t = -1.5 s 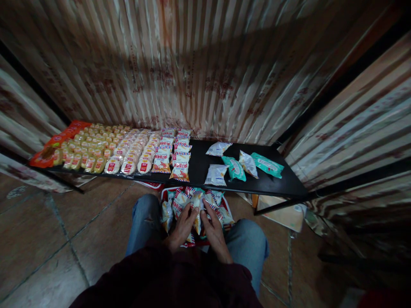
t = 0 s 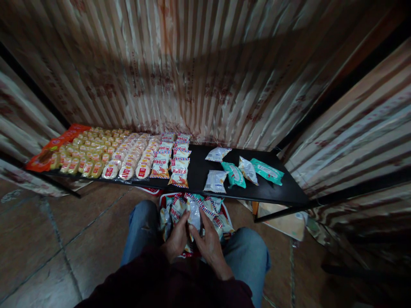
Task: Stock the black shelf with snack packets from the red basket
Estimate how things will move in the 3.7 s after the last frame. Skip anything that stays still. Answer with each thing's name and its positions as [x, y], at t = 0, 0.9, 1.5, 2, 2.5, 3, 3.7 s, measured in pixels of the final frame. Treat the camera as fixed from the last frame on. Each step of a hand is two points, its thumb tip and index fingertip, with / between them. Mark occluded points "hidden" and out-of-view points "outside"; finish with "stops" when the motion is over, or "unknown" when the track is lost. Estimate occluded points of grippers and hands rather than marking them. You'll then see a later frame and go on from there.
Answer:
white and orange snack packet with striped edges: [194, 215] [199, 211] [199, 201] [199, 185] [204, 177] [210, 170] [204, 155]
left hand: [190, 212]/[196, 209] [193, 213]/[192, 201] [192, 203]/[191, 194] [193, 192]/[192, 180] [198, 184]/[199, 171] [206, 177]/[205, 164] [207, 161]/[201, 153]
right hand: [192, 226]/[198, 208] [201, 221]/[204, 208] [204, 208]/[205, 199] [200, 192]/[202, 185] [206, 182]/[208, 176] [211, 175]/[216, 173] [206, 161]/[209, 156]

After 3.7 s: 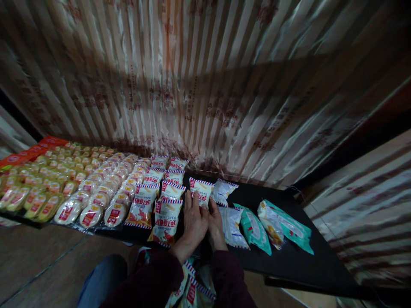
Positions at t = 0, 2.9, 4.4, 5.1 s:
white and orange snack packet with striped edges: [200, 194] [189, 174] [180, 171] [180, 171]
left hand: [204, 208]/[197, 192] [193, 204]/[200, 190] [151, 191]/[149, 177] [150, 192]/[148, 178]
right hand: [203, 205]/[207, 194] [195, 191]/[201, 181] [157, 162]/[158, 161] [172, 162]/[175, 158]

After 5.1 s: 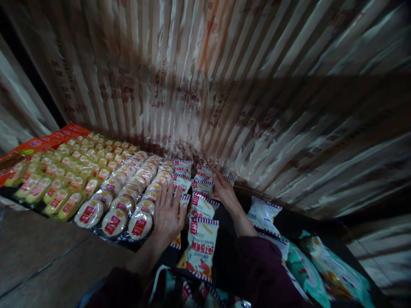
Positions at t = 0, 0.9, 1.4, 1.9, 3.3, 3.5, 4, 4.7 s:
white and orange snack packet with striped edges: [200, 248] [205, 239] [206, 244] [209, 241] [207, 233] [208, 233] [210, 239] [206, 242]
left hand: [184, 207]/[182, 190] [203, 242]/[195, 215] [204, 242]/[197, 215] [209, 240]/[199, 214] [202, 226]/[191, 203] [204, 228]/[193, 203] [206, 236]/[197, 210] [201, 242]/[193, 212]
right hand: [212, 175]/[210, 169] [212, 232]/[214, 219] [211, 230]/[207, 223] unknown

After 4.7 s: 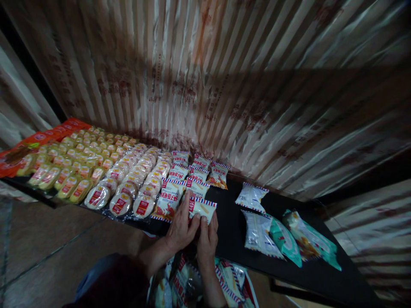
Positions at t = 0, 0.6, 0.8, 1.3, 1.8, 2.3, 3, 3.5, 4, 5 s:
white and orange snack packet with striped edges: [201, 216] [175, 208] [174, 207] [174, 208] [174, 207] [175, 203] [171, 204] [171, 205] [170, 205] [169, 202]
left hand: [196, 215]/[190, 192] [169, 206]/[162, 185] [168, 204]/[162, 185] [169, 205]/[168, 186] [167, 211]/[168, 194] [168, 206]/[169, 190] [168, 211]/[171, 196] [171, 213]/[175, 199] [175, 215]/[179, 200] [181, 216]/[187, 201]
right hand: [203, 219]/[211, 208] [174, 222]/[187, 207] [171, 222]/[184, 207] [170, 222]/[183, 207] [172, 219]/[183, 205] [175, 216]/[183, 203] [173, 216]/[183, 202] [197, 210]/[206, 198] [192, 201]/[204, 191] [193, 202]/[209, 194]

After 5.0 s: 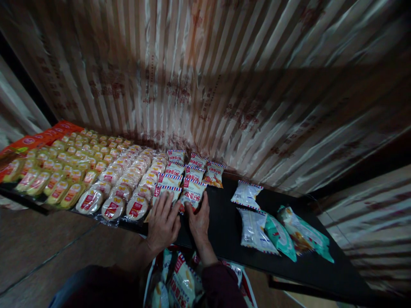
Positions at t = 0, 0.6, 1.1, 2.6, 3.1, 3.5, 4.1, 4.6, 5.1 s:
left hand: [177, 217]/[182, 201] [196, 212]/[196, 193] [197, 203]/[192, 184] [196, 200]/[188, 184] [196, 202]/[190, 185] stops
right hand: [189, 202]/[205, 193] [210, 186]/[210, 182] [202, 173]/[203, 169] [191, 163]/[196, 156] [191, 165]/[193, 161] [190, 166]/[191, 162] [220, 187]/[212, 181] [214, 183]/[205, 179] [211, 196]/[212, 189]

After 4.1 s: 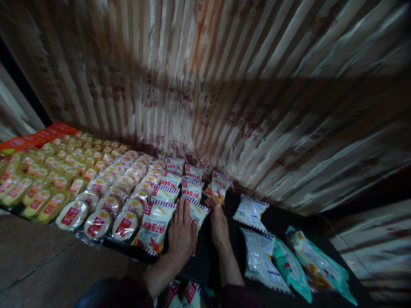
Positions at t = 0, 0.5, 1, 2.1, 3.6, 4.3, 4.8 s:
white and orange snack packet with striped edges: [195, 216] [194, 216] [195, 215] [190, 215] [185, 224] stops
silvery white snack packet: [262, 259] [262, 259] [262, 259] [262, 259] [262, 259] [259, 258] [241, 285]
left hand: [193, 220]/[188, 201] [193, 219]/[187, 201] [193, 221]/[188, 201] [198, 234]/[200, 216] [211, 306]/[218, 277] [248, 296]/[241, 265] outside/[224, 302]
right hand: [220, 203]/[212, 195] [214, 198]/[204, 192] [210, 214]/[212, 204] [204, 225]/[205, 213] outside/[224, 281] [258, 306]/[254, 280] outside

